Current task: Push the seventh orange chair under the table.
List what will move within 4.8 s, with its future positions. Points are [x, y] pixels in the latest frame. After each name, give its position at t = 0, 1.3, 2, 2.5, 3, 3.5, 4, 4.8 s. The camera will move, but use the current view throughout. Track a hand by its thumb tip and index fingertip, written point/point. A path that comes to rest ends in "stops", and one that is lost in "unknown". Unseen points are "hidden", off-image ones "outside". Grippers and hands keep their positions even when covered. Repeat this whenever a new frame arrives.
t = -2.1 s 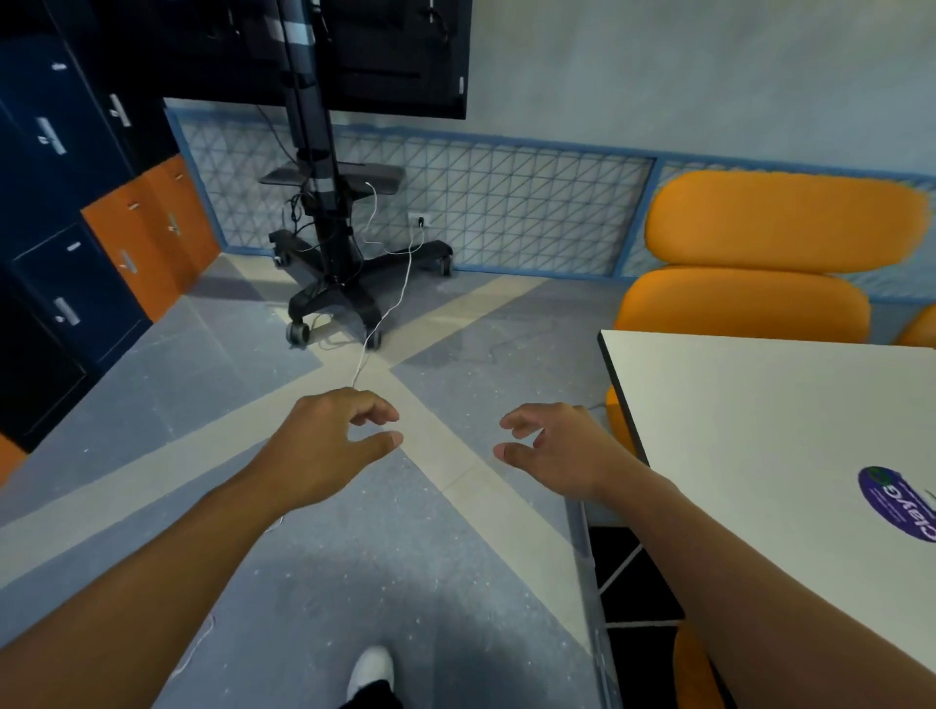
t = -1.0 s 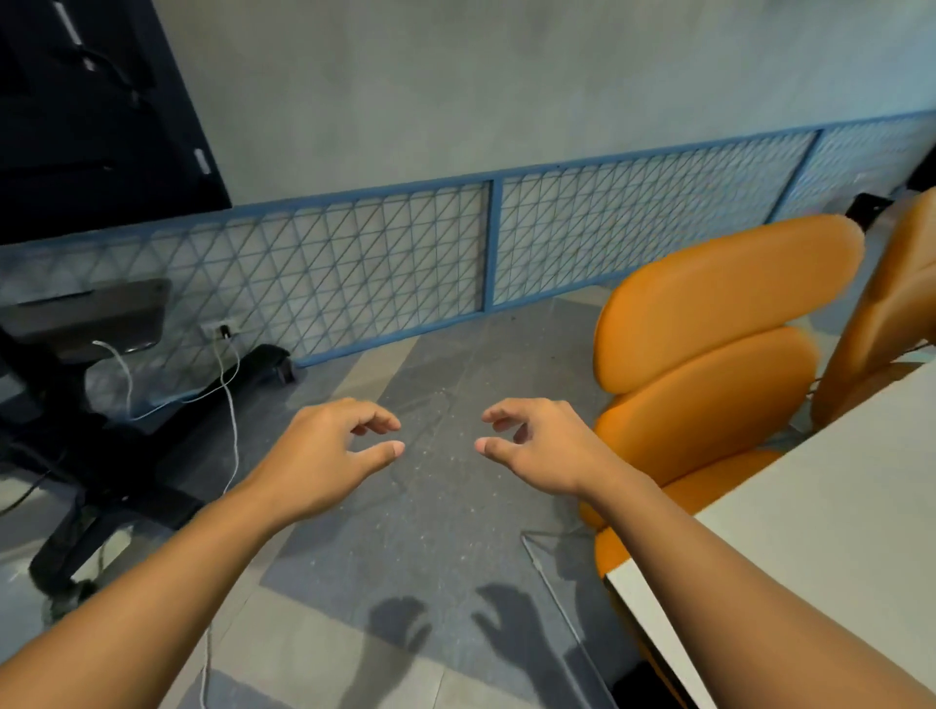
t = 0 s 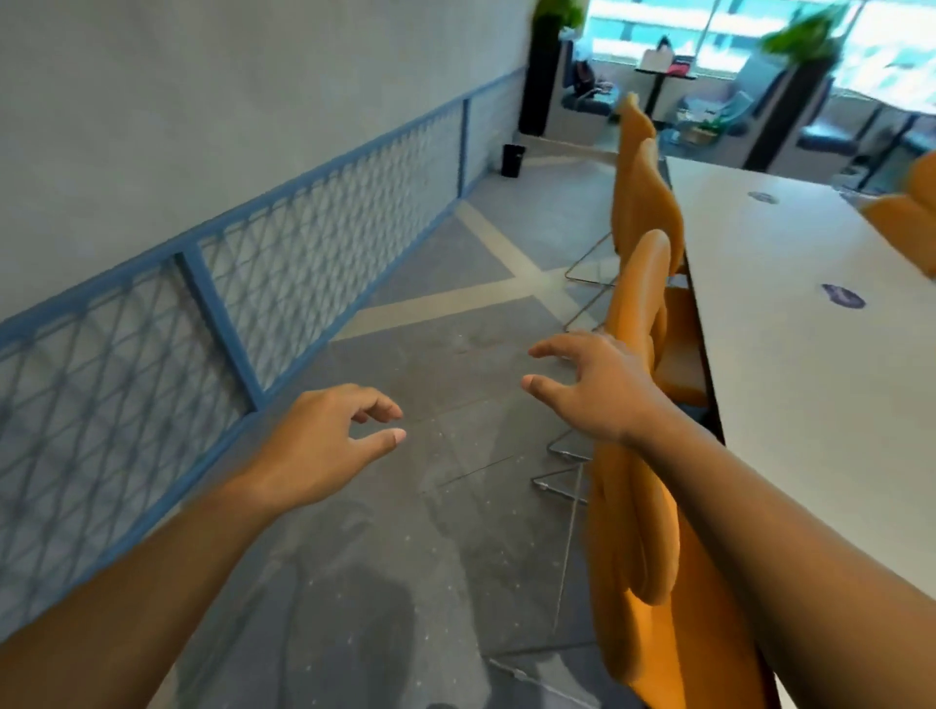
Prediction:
orange padded chair: [643, 490] [626, 456] [640, 461] [645, 468] [650, 484] [641, 496] [655, 515] [658, 514]
left hand: [405, 434]/[401, 418] [650, 271]/[667, 279] [603, 319]/[657, 311] [606, 327]/[651, 315] [618, 351]/[659, 333] [602, 333]/[645, 322] [616, 350]/[659, 336] [612, 342]/[662, 330]
right hand: [522, 371]/[527, 345] [606, 303]/[639, 313] [598, 354]/[647, 386] [601, 397]/[668, 445] [623, 414]/[674, 481] [594, 398]/[643, 456] [622, 442]/[669, 499] [608, 423]/[665, 474]

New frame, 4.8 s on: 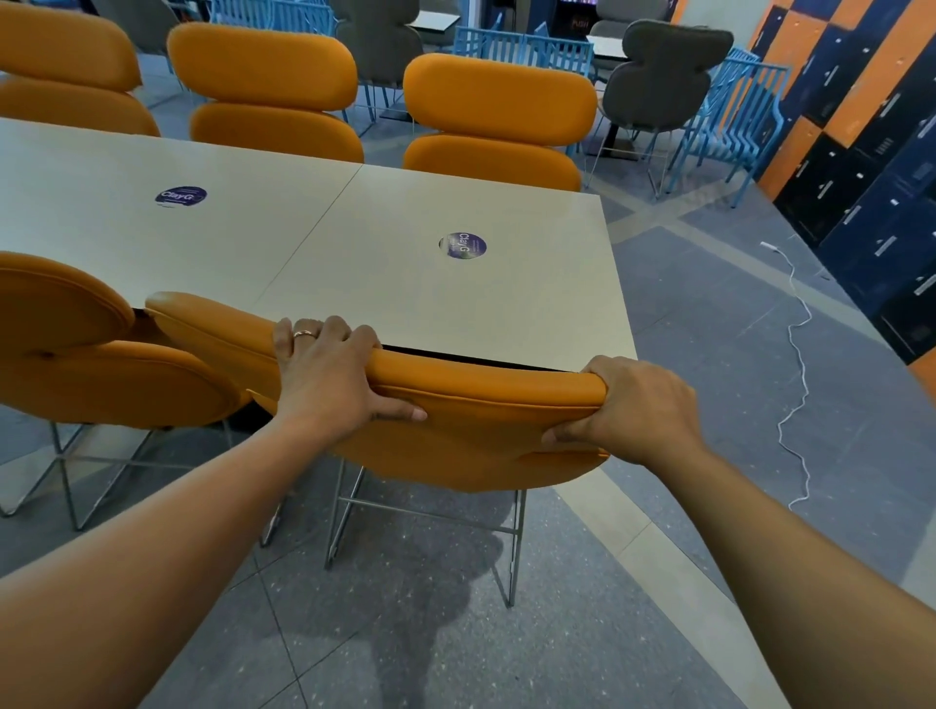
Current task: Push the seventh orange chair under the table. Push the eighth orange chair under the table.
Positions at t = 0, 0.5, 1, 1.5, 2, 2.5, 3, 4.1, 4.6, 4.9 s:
orange padded chair: [446, 421] [436, 404] stops
orange padded chair: [88, 348] [88, 348] [88, 348] [88, 348] [88, 348] outside outside outside outside outside
left hand: [430, 403]/[376, 347] [348, 400]/[340, 350] [59, 472]/[65, 424] outside outside outside outside outside outside outside
right hand: [539, 426]/[577, 386] [534, 424]/[564, 370] [238, 457]/[262, 394] outside outside outside outside outside outside outside

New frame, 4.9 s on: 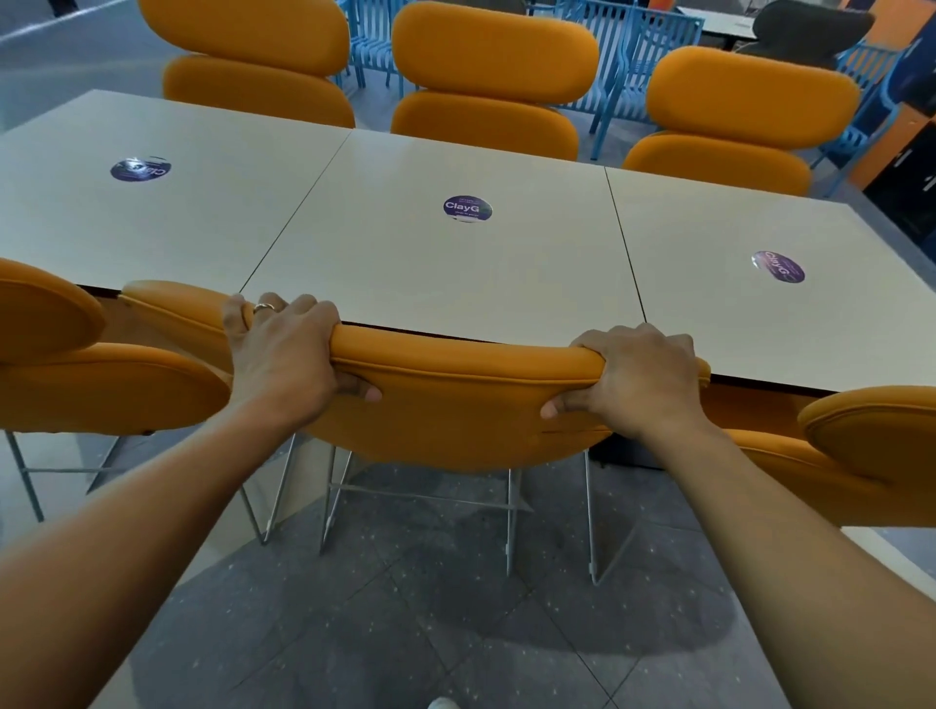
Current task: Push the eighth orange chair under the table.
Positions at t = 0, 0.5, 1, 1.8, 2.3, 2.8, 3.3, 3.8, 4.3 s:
orange padded chair: [446, 401] [441, 401] [251, 373] stops
orange padded chair: [73, 358] [73, 358] [73, 358] [73, 358] [73, 358] [73, 358] outside outside outside
left hand: [390, 382]/[336, 344] [371, 383]/[345, 315] [306, 396]/[273, 340] outside outside outside outside outside outside
right hand: [534, 399]/[566, 356] [533, 402]/[563, 349] [440, 396]/[440, 346] outside outside outside outside outside outside

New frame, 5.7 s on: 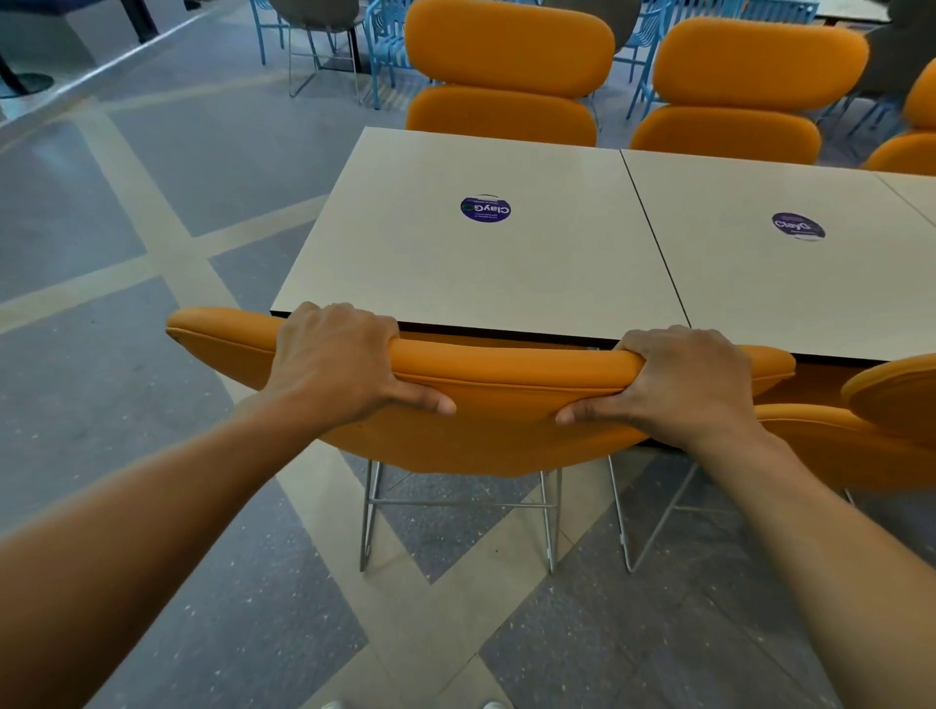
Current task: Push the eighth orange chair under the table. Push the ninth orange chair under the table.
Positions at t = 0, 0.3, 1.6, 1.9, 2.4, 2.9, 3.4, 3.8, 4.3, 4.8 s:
orange padded chair: [483, 405] [466, 405] [468, 403] [494, 20] stops
left hand: [456, 401]/[387, 355] [420, 400]/[352, 356] [357, 375]/[343, 313] [210, 330]/[206, 300] outside outside [68, 167]/[71, 165] [114, 125]/[120, 126] [153, 73]/[161, 76] [243, 42]/[249, 45]
right hand: [562, 408]/[615, 372] [523, 412]/[585, 375] [502, 409]/[548, 361] [338, 366]/[367, 324] [137, 271]/[157, 251] [126, 207]/[147, 194] [161, 164]/[180, 162] [175, 133]/[194, 135] [198, 88]/[216, 92] [275, 60]/[287, 64]

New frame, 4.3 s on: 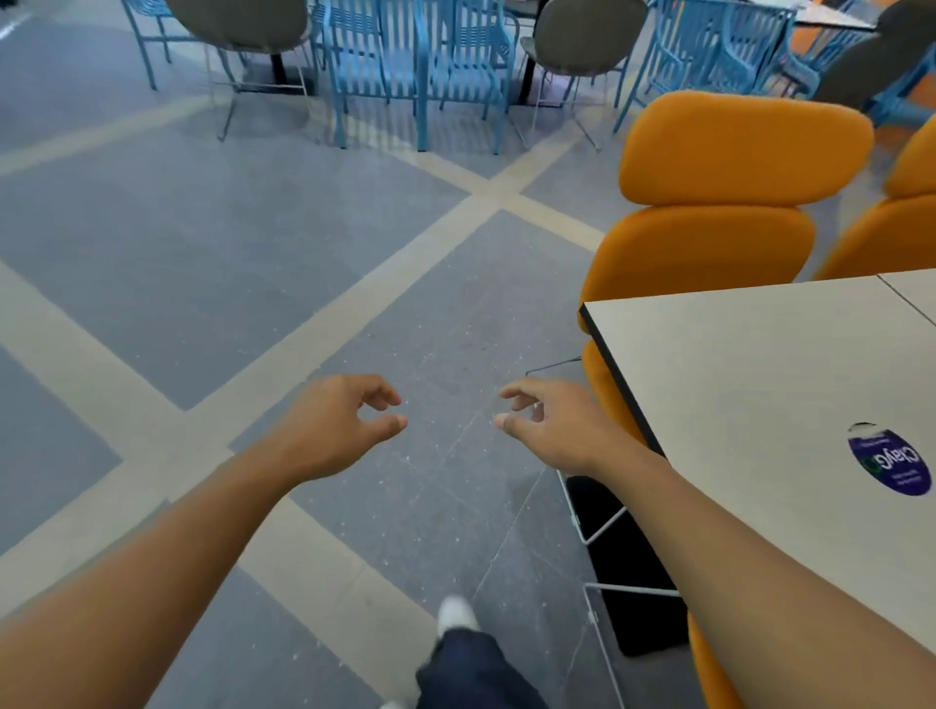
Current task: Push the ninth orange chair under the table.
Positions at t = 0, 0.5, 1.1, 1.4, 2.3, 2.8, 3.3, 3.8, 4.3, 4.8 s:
orange padded chair: [724, 202] [724, 202] [724, 202] [724, 202] [724, 202] [696, 215] [704, 218] [707, 225] [708, 230] [704, 239]
left hand: [407, 415]/[399, 398] [428, 225]/[425, 221] [468, 119]/[469, 120] [493, 86]/[497, 88] [647, 67]/[655, 71] [713, 80]/[725, 87] [747, 75]/[785, 75] [742, 110]/[794, 119] [747, 108]/[781, 127] [746, 112]/[786, 131]
right hand: [496, 413]/[500, 391] [480, 244]/[485, 240] [513, 149]/[521, 151] [537, 109]/[549, 112] [720, 73]/[748, 73] [728, 105]/[767, 113] [731, 106]/[749, 121] [733, 106]/[752, 123] [737, 103]/[744, 125] [722, 108]/[713, 120]

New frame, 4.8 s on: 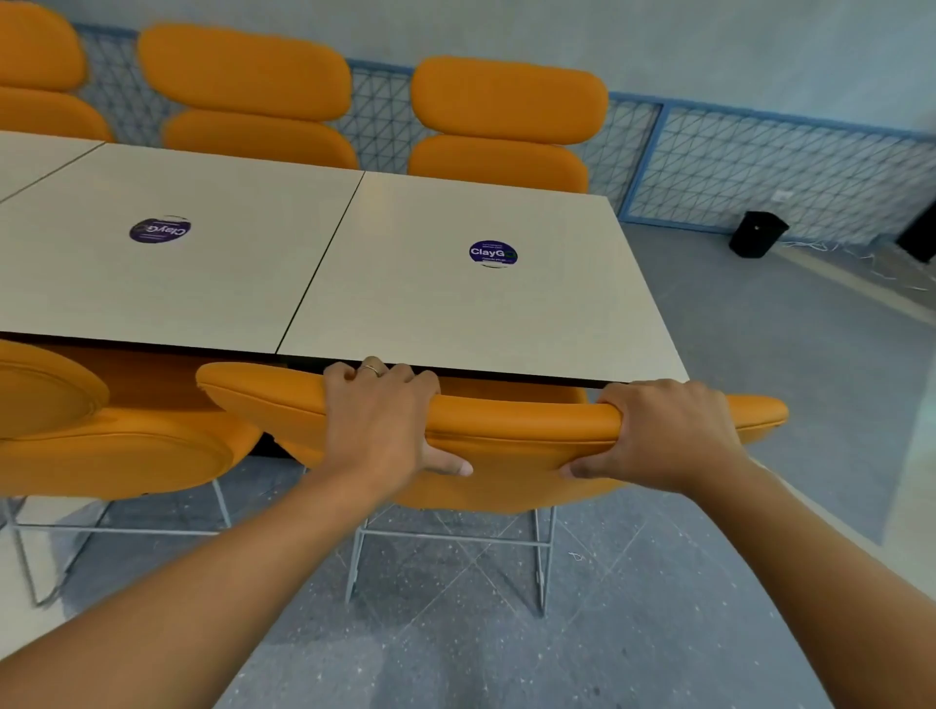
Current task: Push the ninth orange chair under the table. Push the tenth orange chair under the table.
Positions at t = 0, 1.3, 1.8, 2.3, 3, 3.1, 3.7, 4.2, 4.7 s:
orange padded chair: [490, 447] [509, 445] [508, 442] [494, 441] [505, 427] stops
left hand: [482, 465]/[433, 394] [533, 473]/[467, 416] [533, 476]/[468, 405] [509, 454]/[471, 389] [117, 618]/[107, 547] outside outside outside outside
right hand: [557, 466]/[607, 424] [605, 473]/[663, 439] [606, 474]/[648, 424] [599, 460]/[618, 407] [297, 565]/[314, 496] [193, 613]/[222, 535] outside outside outside

